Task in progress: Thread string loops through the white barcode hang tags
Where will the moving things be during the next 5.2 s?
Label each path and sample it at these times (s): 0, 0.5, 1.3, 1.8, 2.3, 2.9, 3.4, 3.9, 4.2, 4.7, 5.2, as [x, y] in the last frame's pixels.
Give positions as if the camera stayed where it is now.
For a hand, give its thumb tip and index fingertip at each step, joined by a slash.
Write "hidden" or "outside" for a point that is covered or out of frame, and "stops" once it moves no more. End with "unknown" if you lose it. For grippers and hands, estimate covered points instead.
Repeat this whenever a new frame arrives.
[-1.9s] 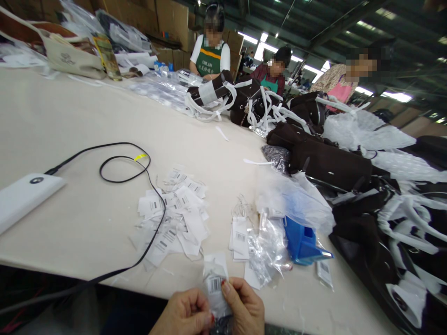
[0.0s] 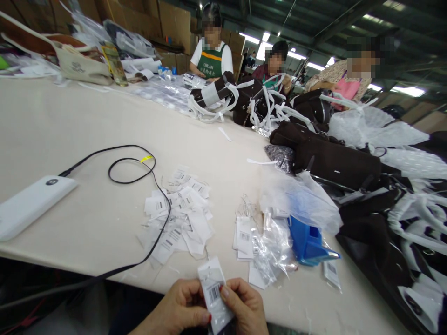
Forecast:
white barcode hang tag with clear sleeve: [215, 294] [212, 299] [214, 297] [213, 300] [213, 304] [216, 304] [213, 304] [220, 312] stops
left hand: [215, 318]/[217, 313] [212, 329]/[218, 326] [209, 294]/[206, 291] [212, 269]/[206, 286] [213, 272]/[208, 286] [214, 275]/[211, 289] [212, 278]/[209, 293] [218, 284]/[208, 300] [218, 284]/[209, 297] [219, 277]/[212, 288] [219, 266]/[217, 275]
right hand: [224, 289]/[225, 298] [222, 295]/[223, 304] [223, 294]/[224, 305] [221, 295]/[221, 307] [223, 292]/[220, 299] [228, 282]/[220, 283] [217, 299]/[220, 299] [221, 289]/[225, 292] [223, 287]/[225, 294] [224, 286]/[226, 293] [224, 293]/[226, 302]

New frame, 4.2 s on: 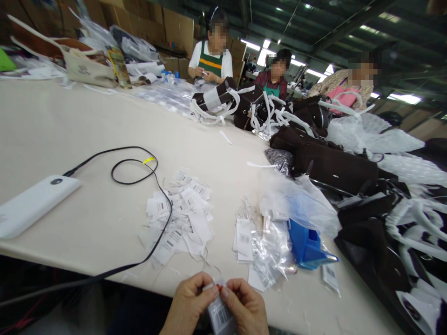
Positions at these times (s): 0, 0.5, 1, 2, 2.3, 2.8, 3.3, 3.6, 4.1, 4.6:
left hand: [218, 285]/[209, 298] [219, 278]/[212, 289] [219, 267]/[217, 276] [201, 235]/[200, 243] [215, 302]/[221, 291] [212, 307]/[208, 308] [213, 293]/[205, 310] [215, 297]/[212, 309] [212, 292]/[203, 302] [198, 308]/[197, 315]
right hand: [223, 288]/[225, 295] [224, 287]/[226, 295] [224, 294]/[225, 303] [227, 292]/[229, 302] [227, 295]/[228, 304] [227, 293]/[228, 302] [226, 290]/[227, 298] [228, 288]/[227, 296] [227, 288]/[227, 298] [226, 290]/[226, 300]

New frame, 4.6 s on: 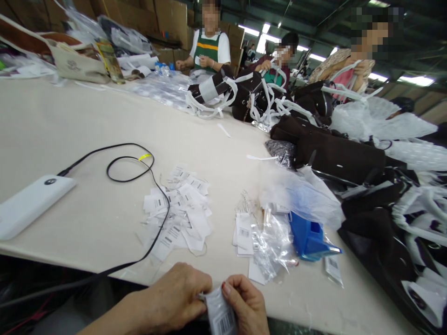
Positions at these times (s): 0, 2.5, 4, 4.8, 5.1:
white barcode hang tag with clear sleeve: [221, 314] [218, 295] [211, 306] [210, 306] [206, 304]
left hand: [197, 303]/[196, 310] [218, 276]/[217, 272] [217, 274]/[214, 277] [221, 276]/[220, 277] [217, 273]/[217, 279]
right hand: [225, 285]/[227, 294] [229, 273]/[229, 276] [224, 280]/[226, 278] [224, 279]/[227, 282] [221, 276]/[223, 278]

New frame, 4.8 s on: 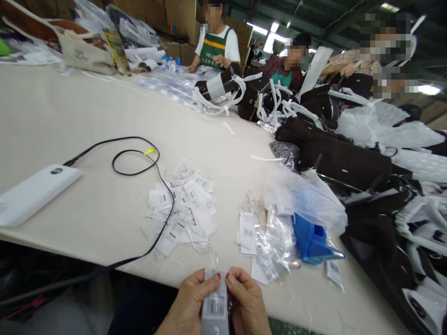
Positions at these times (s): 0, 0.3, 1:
left hand: [226, 275]/[225, 276] [222, 272]/[221, 277] [226, 284]/[226, 287]

